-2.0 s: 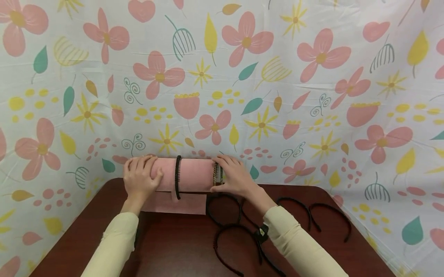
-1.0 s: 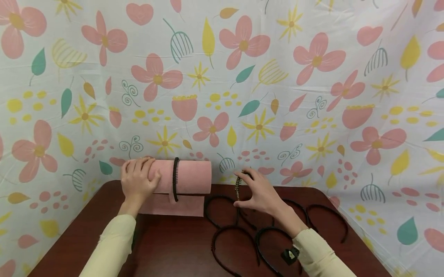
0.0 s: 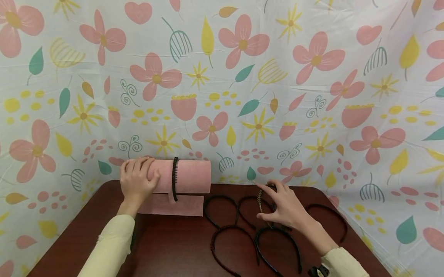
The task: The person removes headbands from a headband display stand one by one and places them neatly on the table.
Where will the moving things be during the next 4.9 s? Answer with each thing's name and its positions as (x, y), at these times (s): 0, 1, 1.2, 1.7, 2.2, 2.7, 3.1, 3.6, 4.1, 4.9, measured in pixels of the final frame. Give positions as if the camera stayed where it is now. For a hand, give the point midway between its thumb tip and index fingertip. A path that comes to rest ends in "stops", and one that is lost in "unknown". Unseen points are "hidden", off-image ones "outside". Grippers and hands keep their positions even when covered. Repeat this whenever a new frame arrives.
black headband with gold trim: (260, 201) (284, 229) (288, 233) (295, 241) (296, 243) (297, 244) (299, 244) (299, 246) (323, 245) (323, 245)
right hand: (264, 200) (288, 224) (292, 229) (301, 238) (303, 241) (305, 241) (306, 241) (308, 242) (298, 227) (271, 206)

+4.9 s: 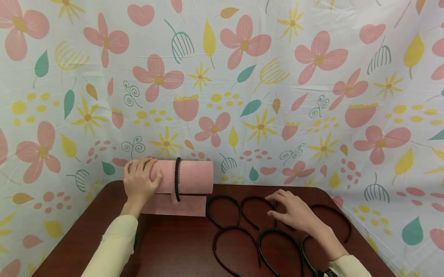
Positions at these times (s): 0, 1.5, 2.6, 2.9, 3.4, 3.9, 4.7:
black toothed headband: (177, 178) (177, 178) (177, 178) (177, 178) (183, 177) (192, 178) (205, 177)
right hand: (273, 207) (217, 177) (181, 172) (182, 174) (187, 175) (195, 176) (208, 176)

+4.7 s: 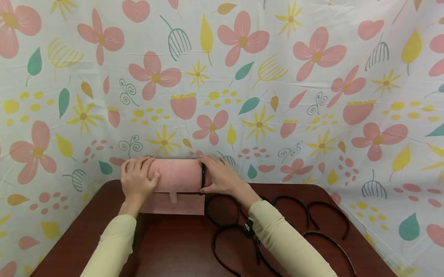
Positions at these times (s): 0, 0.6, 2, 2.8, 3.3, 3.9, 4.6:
black toothed headband: (203, 176) (214, 175) (251, 187) (278, 200) (293, 206) (311, 216) (332, 231)
right hand: (206, 175) (219, 175) (257, 186) (285, 196) (298, 202) (318, 213) (339, 228)

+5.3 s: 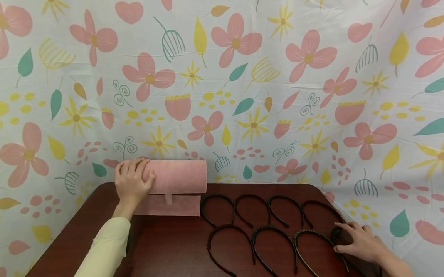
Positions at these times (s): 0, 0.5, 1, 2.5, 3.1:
black toothed headband: (334, 239) (336, 240) (335, 241) (331, 248) hidden
right hand: (341, 233) (344, 234) (343, 236) (338, 242) unknown

